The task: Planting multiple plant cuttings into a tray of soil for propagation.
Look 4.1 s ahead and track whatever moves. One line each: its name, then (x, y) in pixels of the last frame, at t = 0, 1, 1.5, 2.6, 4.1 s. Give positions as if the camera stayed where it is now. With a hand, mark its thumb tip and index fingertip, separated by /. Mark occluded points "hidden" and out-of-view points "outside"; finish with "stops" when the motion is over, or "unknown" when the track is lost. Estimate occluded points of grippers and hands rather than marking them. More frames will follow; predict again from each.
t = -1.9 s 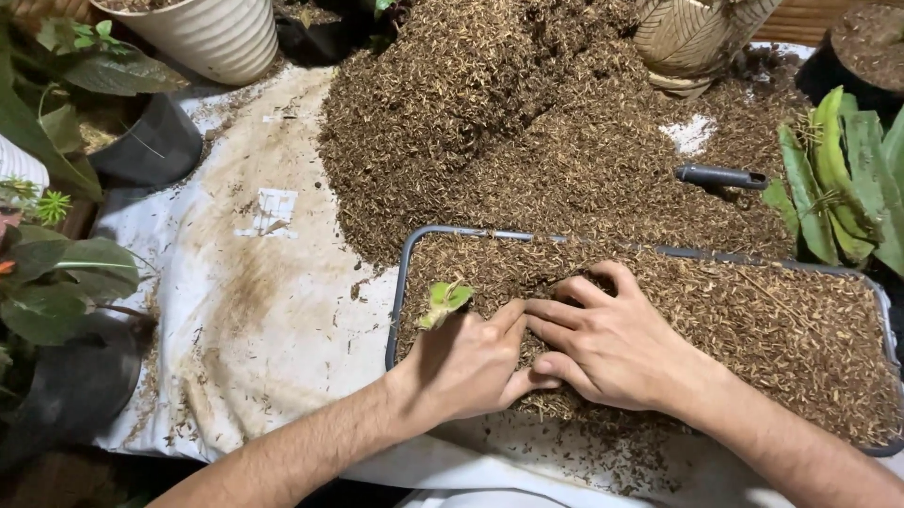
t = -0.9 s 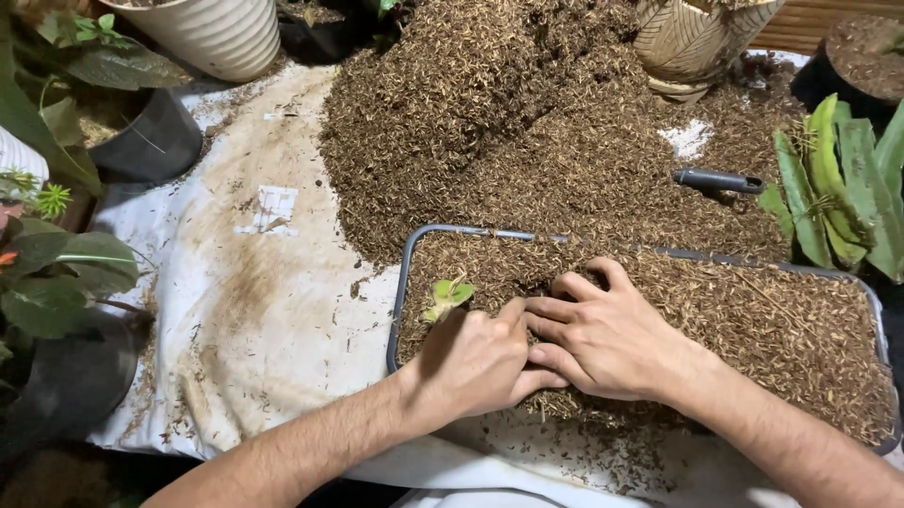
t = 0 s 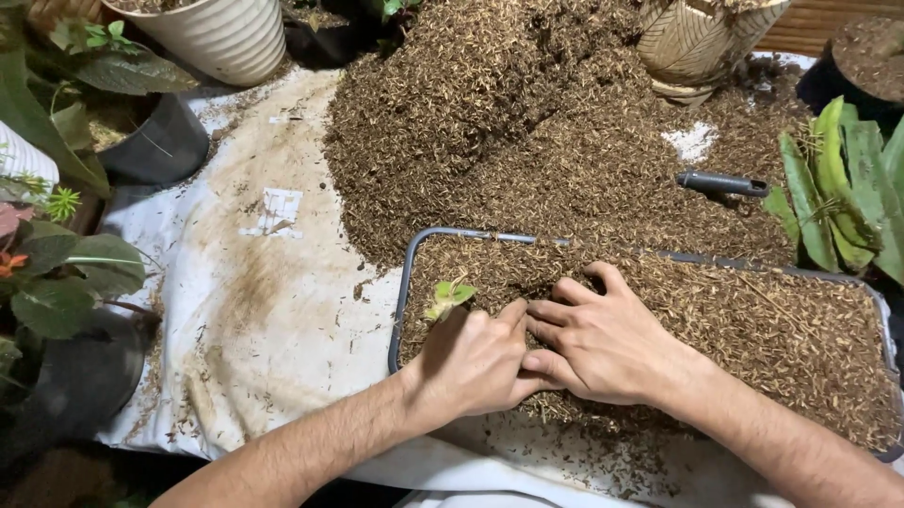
light green cactus cutting with roots: (835, 169) (835, 169) (835, 169) (835, 169) (901, 140)
left hand: (564, 388)/(507, 345) (572, 391)/(520, 332) (571, 391)/(532, 328) (573, 393)/(507, 350) (881, 193)/(850, 190)
right hand: (521, 363)/(544, 340) (523, 355)/(553, 343) (536, 357)/(548, 342) (532, 363)/(563, 344) (877, 178)/(872, 163)

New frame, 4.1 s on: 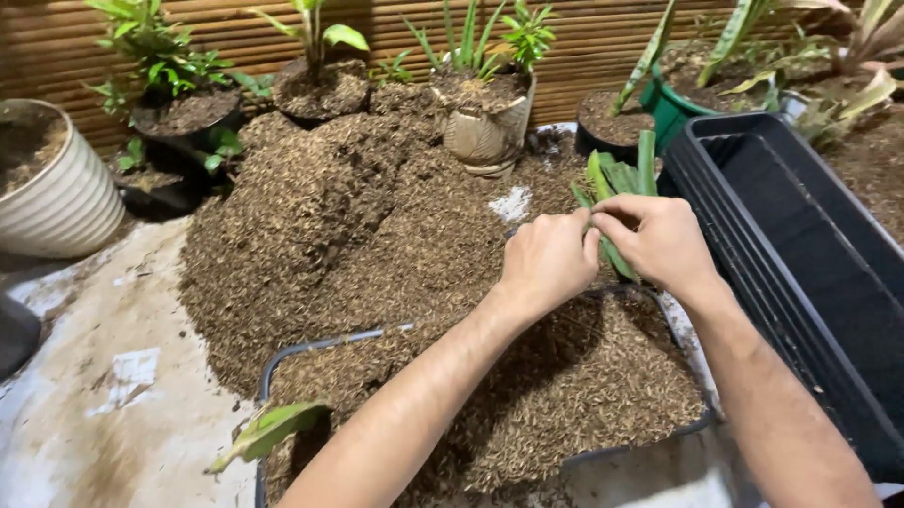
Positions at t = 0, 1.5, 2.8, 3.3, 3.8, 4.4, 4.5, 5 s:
light green cactus cutting with roots: (600, 190) (492, 216) (410, 388) (416, 429) (421, 429) (419, 404) (420, 405) (416, 416)
left hand: (593, 233)/(585, 231) (515, 235)/(487, 207) (387, 394)/(385, 356) (420, 446)/(379, 388) (401, 450)/(380, 384) (414, 402)/(400, 371) (418, 402)/(400, 370) (401, 408)/(397, 373)
right hand: (598, 219)/(591, 209) (507, 260)/(497, 251) (407, 403)/(388, 370) (457, 436)/(397, 401) (463, 433)/(398, 401) (471, 390)/(472, 323) (458, 397)/(460, 328) (440, 406)/(409, 347)

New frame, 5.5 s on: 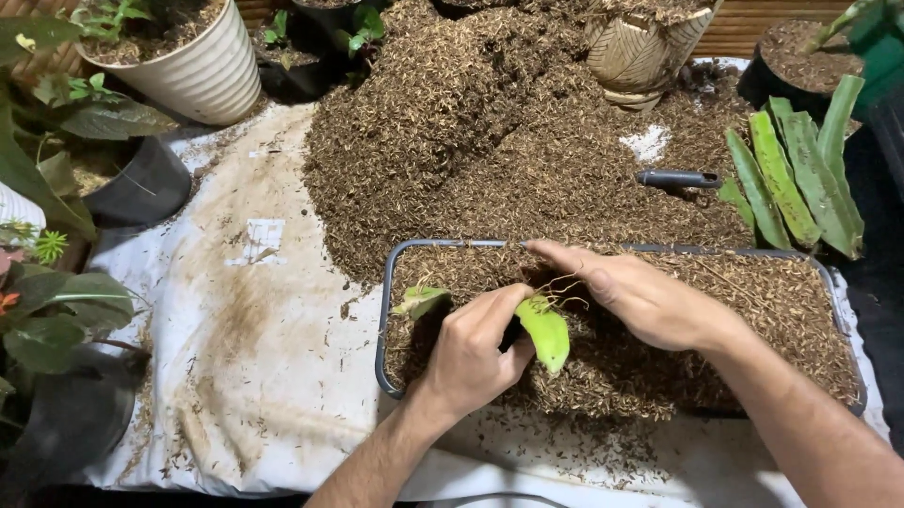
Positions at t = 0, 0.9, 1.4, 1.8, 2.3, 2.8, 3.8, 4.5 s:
light green cactus cutting with roots: (544, 329) (551, 344) (554, 322) (556, 303) (545, 295) (554, 302) stops
left hand: (532, 324)/(529, 288) (525, 331)/(538, 301) (525, 320)/(535, 283) (532, 308)/(537, 273) (519, 303)/(531, 266) (525, 308)/(534, 272) (526, 314)/(527, 262) (519, 382)/(501, 319)
right hand: (594, 276)/(537, 244) (556, 283)/(507, 269) (625, 384)/(593, 304) (581, 364)/(566, 325) (552, 369)/(554, 336) (539, 352)/(532, 350) (534, 403)/(519, 365) (564, 340)/(562, 307)

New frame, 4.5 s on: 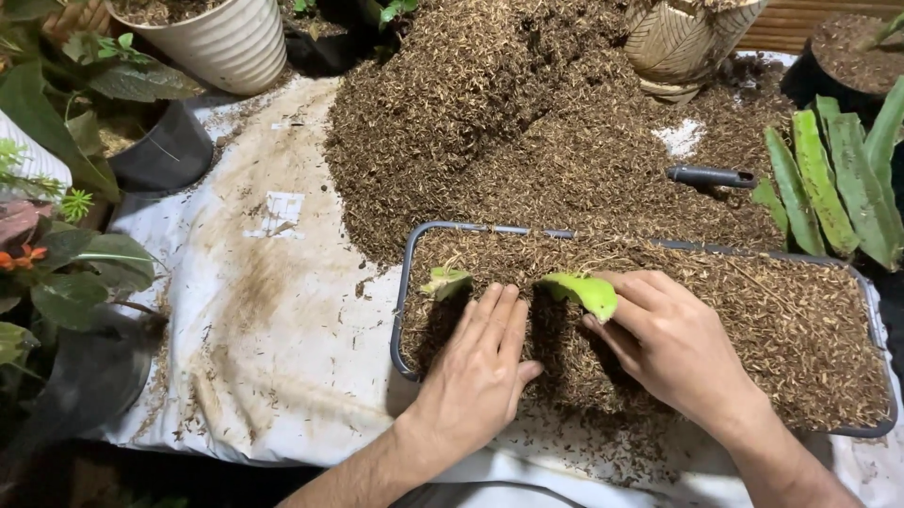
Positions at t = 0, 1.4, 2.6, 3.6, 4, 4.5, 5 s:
left hand: (539, 368)/(525, 303) (527, 326)/(526, 272) (529, 300)/(530, 265) (536, 322)/(534, 290) (542, 349)/(541, 315) (532, 349)/(535, 305) (529, 348)/(531, 301)
right hand: (589, 329)/(589, 295) (593, 290)/(526, 258) (578, 293)/(537, 262) (599, 330)/(589, 305) (565, 363)/(555, 325) (551, 401)/(543, 344) (551, 392)/(535, 347)

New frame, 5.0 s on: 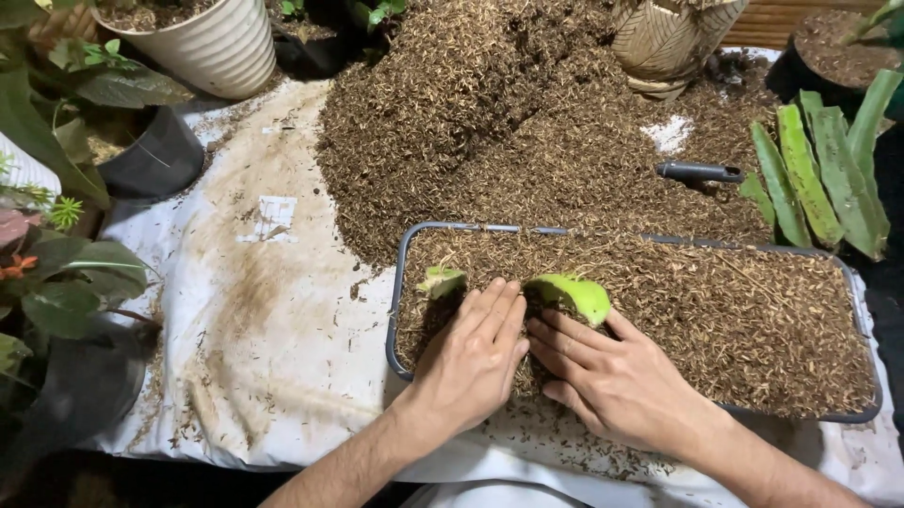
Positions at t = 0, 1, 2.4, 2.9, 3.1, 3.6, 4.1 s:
left hand: (525, 343)/(525, 298) (486, 372)/(474, 316) (529, 337)/(521, 286) (533, 319)/(524, 265) (525, 313)/(521, 260) (518, 297)/(533, 241) (513, 290)/(526, 231)
right hand: (547, 387)/(530, 342) (501, 409)/(486, 343) (560, 387)/(535, 331) (566, 363)/(555, 318) (589, 346)/(570, 317) (593, 321)/(544, 272) (595, 305)/(564, 253)

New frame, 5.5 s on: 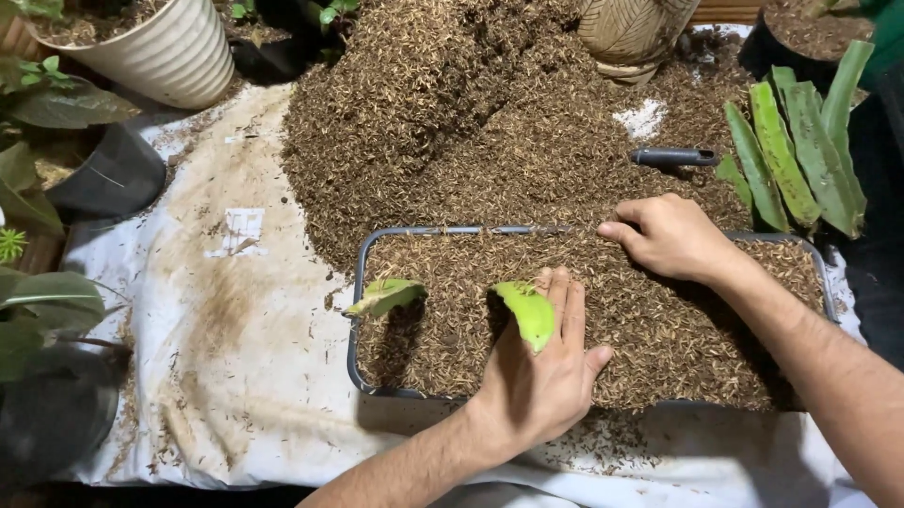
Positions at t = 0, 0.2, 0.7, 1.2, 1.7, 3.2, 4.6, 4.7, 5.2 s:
rectangular planter tray of soil: (593, 316) (566, 317) (527, 316) stops
left hand: (612, 352)/(576, 284) (580, 346)/(548, 283) (535, 338)/(504, 276) (532, 346)/(512, 288) (525, 353)/(499, 306) (532, 353)/(500, 303) (523, 358)/(471, 344) (525, 360)/(484, 326) (492, 345)/(466, 352)
right hand: (596, 230)/(629, 249) (570, 230)/(600, 249) (534, 230)/(543, 239) (538, 366)/(520, 306) (524, 353)/(515, 306) (522, 355)/(512, 313) (519, 351)/(522, 318) (522, 355)/(515, 319) (497, 353)/(516, 321)

